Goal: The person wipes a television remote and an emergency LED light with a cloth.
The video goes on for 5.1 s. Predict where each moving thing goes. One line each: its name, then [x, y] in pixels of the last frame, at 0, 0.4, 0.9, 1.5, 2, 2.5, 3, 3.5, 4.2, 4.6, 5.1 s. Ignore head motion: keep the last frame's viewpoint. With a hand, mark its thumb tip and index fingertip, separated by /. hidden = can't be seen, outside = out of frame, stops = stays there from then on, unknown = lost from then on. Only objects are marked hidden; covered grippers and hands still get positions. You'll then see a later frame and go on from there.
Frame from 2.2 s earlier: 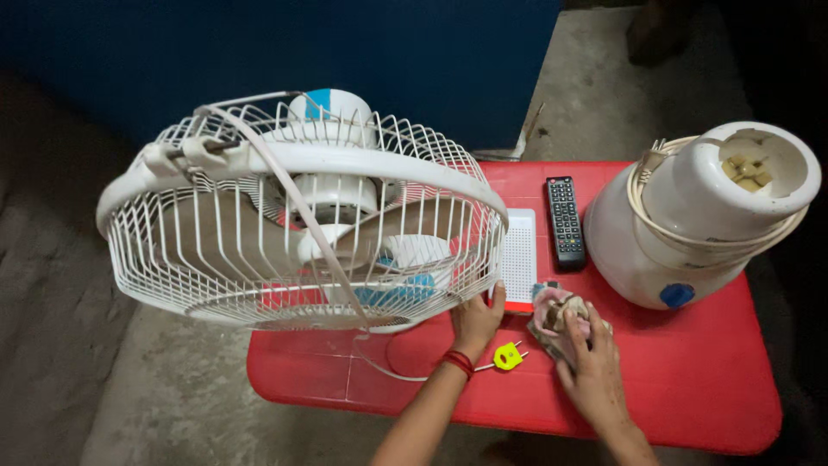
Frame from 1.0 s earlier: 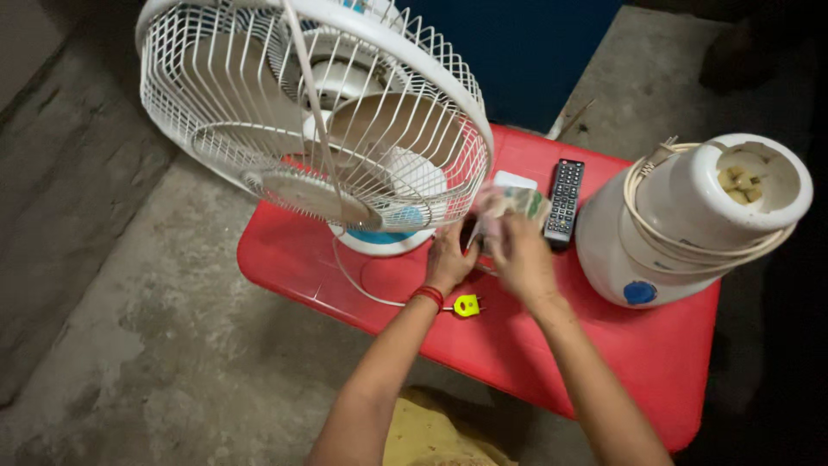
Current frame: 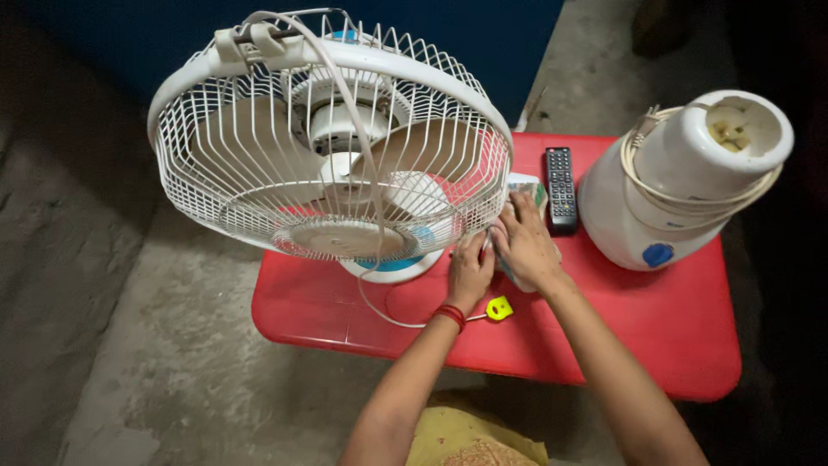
striped cloth: [521, 223] [520, 222] [528, 235] [524, 200] [526, 222] [525, 204] [524, 231] [525, 207] [525, 211] [531, 215] [531, 219]
white and red emergency LED light: [516, 217] [514, 228] [520, 214] [509, 220] [517, 215] [511, 221] [516, 215] [506, 220] [504, 222] [504, 226] [495, 220]
left hand: [490, 246]/[486, 235] [514, 279]/[483, 230] [498, 252]/[477, 232] [524, 264]/[481, 235] [495, 256]/[484, 231] [518, 262]/[484, 232] [497, 254]/[487, 235] [509, 259]/[482, 232] [518, 264]/[484, 232] [517, 265]/[485, 236] [495, 251]/[472, 233]
right hand: [495, 230]/[502, 204] [492, 229]/[501, 202] [495, 251]/[495, 219] [499, 204]/[506, 178] [495, 229]/[500, 199] [501, 212]/[507, 181] [489, 237]/[494, 203] [494, 216]/[497, 183] [508, 208]/[504, 181] [538, 199]/[535, 183] [538, 217]/[540, 189]

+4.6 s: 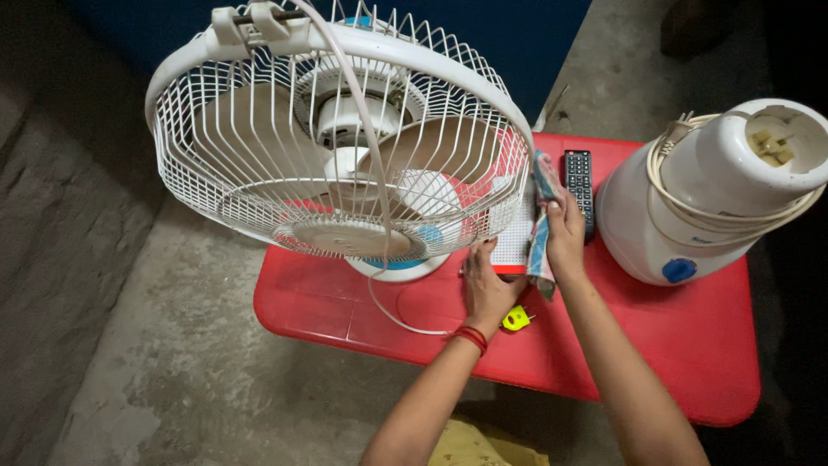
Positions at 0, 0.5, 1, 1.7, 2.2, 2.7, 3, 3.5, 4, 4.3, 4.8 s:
striped cloth: [545, 220] [544, 226] [539, 239] [560, 228] [544, 249] [546, 213] [546, 227] [553, 246] [548, 242] [546, 241] [545, 234]
white and red emergency LED light: [515, 230] [506, 223] [504, 225] [519, 226] [520, 227] [523, 227] [525, 227] [529, 223] [528, 220] stops
left hand: [527, 272]/[494, 239] [504, 256]/[481, 236] [513, 259]/[488, 239] [526, 267]/[492, 237] [521, 268]/[488, 236] [536, 275]/[496, 233] [535, 275]/[497, 233] [537, 279]/[500, 228] [535, 275]/[499, 223] stops
right hand: [553, 204]/[551, 187] [552, 224]/[556, 195] [523, 230]/[526, 198] [564, 238]/[565, 210] [520, 253]/[514, 225] [517, 220]/[520, 189] [528, 235]/[522, 216] [547, 263]/[551, 235] [545, 257]/[545, 231] stops

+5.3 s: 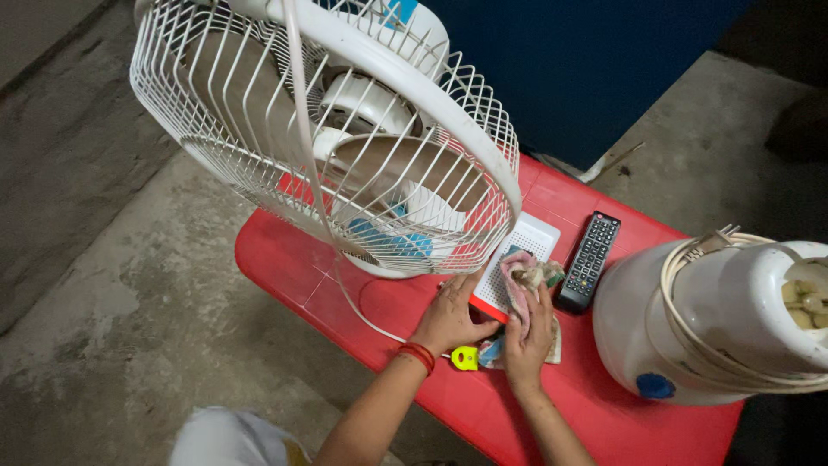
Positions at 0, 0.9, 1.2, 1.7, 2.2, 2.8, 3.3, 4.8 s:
striped cloth: [525, 298] [523, 291] [506, 320] [530, 272] [514, 311] [533, 273] [532, 288] [545, 299]
white and red emergency LED light: [514, 267] [496, 278] [512, 270] [500, 275] [518, 263] [503, 274] [507, 273] [516, 281]
left hand: [498, 325]/[482, 265] [495, 326]/[482, 271] [487, 310]/[473, 268] [492, 325]/[477, 269] [492, 316]/[482, 278] [492, 325]/[479, 278] [502, 316]/[492, 285] [472, 294]/[481, 284]
right hand: [515, 314]/[526, 288] [501, 278]/[512, 242] [480, 316]/[487, 277] [502, 268]/[513, 233] [487, 315]/[487, 277] [515, 266]/[527, 239] [530, 286]/[548, 264] [541, 279]/[564, 259]

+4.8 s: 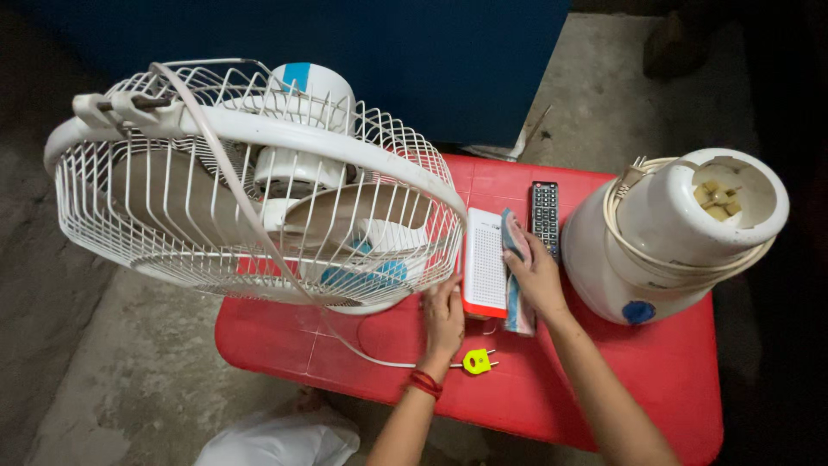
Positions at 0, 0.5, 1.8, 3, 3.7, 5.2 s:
striped cloth: [516, 269] [523, 272] [512, 330] [536, 308] [510, 296] [489, 260]
white and red emergency LED light: [486, 263] [489, 254] [473, 294] [501, 291] [507, 287] [501, 299]
left hand: [453, 289]/[457, 277] [474, 281]/[461, 262] [471, 318]/[451, 267] [469, 277]/[478, 260] [441, 266]/[483, 254] [455, 268]/[473, 243]
right hand: [507, 253]/[519, 229] [513, 256]/[526, 232] [501, 318]/[499, 285] [539, 298]/[540, 258] [507, 318]/[488, 279] [474, 274]/[468, 236]

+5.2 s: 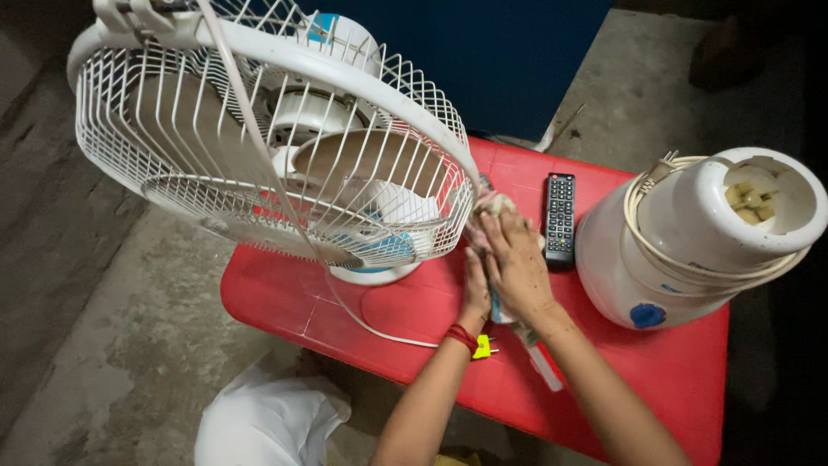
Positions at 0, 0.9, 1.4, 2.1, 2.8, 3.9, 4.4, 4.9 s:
striped cloth: [499, 243] [507, 255] [507, 233] [512, 237] [515, 240] [510, 253] [517, 264] [531, 306]
white and red emergency LED light: [508, 287] [518, 281] [520, 288] [524, 304] [525, 306] [528, 306] [528, 304] [507, 252]
left hand: [465, 251]/[486, 229] [481, 251]/[491, 238] [501, 256]/[486, 233] [512, 261]/[496, 232] [517, 265]/[494, 232] [491, 256]/[492, 240] [477, 226]/[500, 215] [465, 209]/[496, 198]
right hand: [483, 256]/[481, 216] [507, 264]/[501, 226] [500, 226]/[497, 189] [494, 215]/[491, 187] [487, 222]/[483, 190] [492, 237]/[485, 206] [503, 266]/[485, 234] [526, 317]/[507, 286]

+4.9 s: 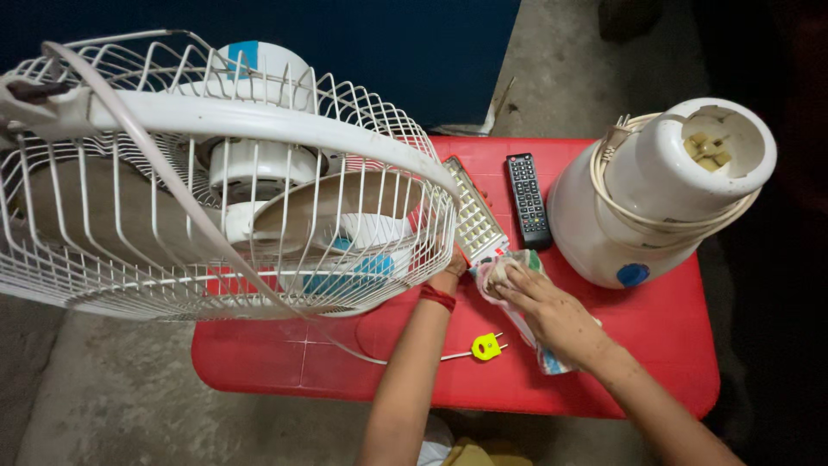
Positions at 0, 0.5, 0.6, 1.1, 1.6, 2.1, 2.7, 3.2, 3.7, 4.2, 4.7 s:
striped cloth: [524, 298] [539, 308] [546, 314] [529, 303] [580, 340] [571, 326] [579, 323] [539, 316] [539, 319] [544, 315] [548, 317]
white and red emergency LED light: [485, 246] [480, 242] [482, 245] [478, 247] [484, 256] [487, 263] [492, 272] [483, 266] [489, 268] [506, 267] [504, 267]
left hand: [435, 213]/[461, 195] [434, 215]/[466, 200] [434, 217]/[463, 203] [433, 221]/[461, 203] [432, 224]/[458, 206] [428, 235]/[449, 216] [449, 242]/[447, 236] [470, 290]/[442, 283] [562, 311]/[563, 267] [545, 275]/[541, 241] [492, 231]/[500, 209]
right hand: [522, 310]/[497, 284] [532, 323]/[508, 295] [541, 332]/[517, 302] [518, 317]/[498, 290] [592, 333]/[577, 297] [591, 305]/[588, 272] [614, 293]/[570, 273] [578, 288]/[564, 275] [561, 286]/[551, 279] [574, 297]/[574, 271] [579, 302]/[577, 277]

